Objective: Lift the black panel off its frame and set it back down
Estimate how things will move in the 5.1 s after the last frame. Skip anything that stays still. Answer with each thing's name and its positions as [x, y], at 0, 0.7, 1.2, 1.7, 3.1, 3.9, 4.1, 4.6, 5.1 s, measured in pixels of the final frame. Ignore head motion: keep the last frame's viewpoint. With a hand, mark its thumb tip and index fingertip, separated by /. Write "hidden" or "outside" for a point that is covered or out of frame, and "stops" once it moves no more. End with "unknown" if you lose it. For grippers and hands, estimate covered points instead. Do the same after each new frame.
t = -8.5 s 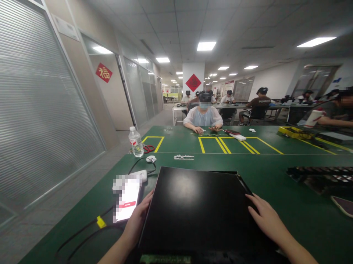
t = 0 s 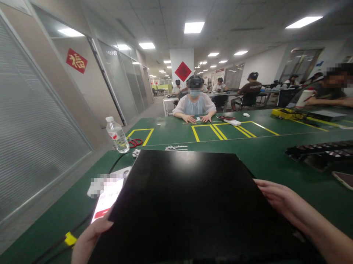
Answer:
flat black panel: [190, 202] [196, 202] [198, 201] [197, 199] [205, 199] stops
left hand: [120, 220]/[127, 194] [133, 214]/[133, 190] [143, 212]/[141, 190] [142, 211]/[139, 191] [153, 213]/[148, 193] [152, 212]/[151, 193] stops
right hand: [257, 188]/[251, 180] [265, 183]/[263, 178] [264, 185]/[263, 181] [262, 185]/[262, 182] unknown

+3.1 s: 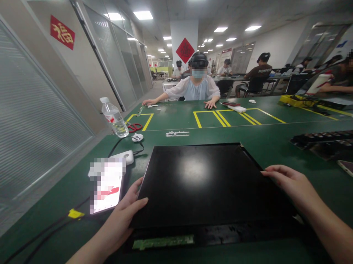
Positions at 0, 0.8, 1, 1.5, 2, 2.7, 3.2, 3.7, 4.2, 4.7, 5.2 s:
left hand: [154, 195]/[148, 176] [153, 194]/[151, 176] [153, 194]/[152, 175] [153, 194]/[151, 175] [153, 194]/[151, 176] [154, 194]/[151, 175] [152, 194]/[149, 175] [152, 200]/[150, 178] [157, 201]/[153, 181] [158, 202]/[153, 181] [155, 203]/[153, 181]

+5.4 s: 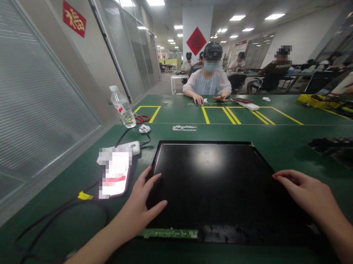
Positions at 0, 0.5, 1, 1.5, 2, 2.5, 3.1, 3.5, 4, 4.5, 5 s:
left hand: [160, 198]/[160, 175] [158, 207]/[171, 195] [146, 218]/[158, 211] [142, 216]/[158, 213] [142, 215]/[158, 214] [142, 215]/[158, 213] [143, 215]/[159, 213] [150, 195]/[158, 189] [143, 191]/[158, 182] [143, 191]/[160, 181] [146, 187]/[155, 174]

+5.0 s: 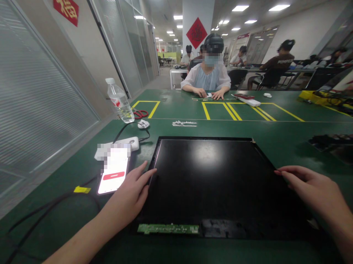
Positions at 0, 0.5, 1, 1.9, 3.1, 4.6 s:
left hand: [146, 183]/[155, 170] [145, 184]/[155, 172] [152, 178]/[146, 168] [154, 180]/[146, 165] [139, 198]/[158, 178] [156, 189]/[158, 175]
right hand: [283, 172]/[279, 174] [280, 174]/[277, 175] [277, 174]/[273, 175] [276, 174]/[272, 175] [275, 175]/[270, 175] [275, 172]/[272, 166]

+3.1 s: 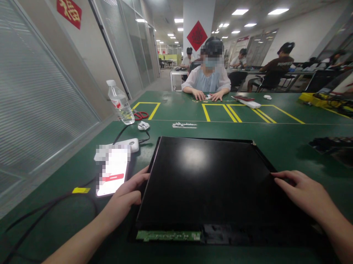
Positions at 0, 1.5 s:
left hand: [138, 200]/[157, 180] [155, 191]/[158, 177]
right hand: [276, 177]/[271, 177] [276, 174]/[272, 169]

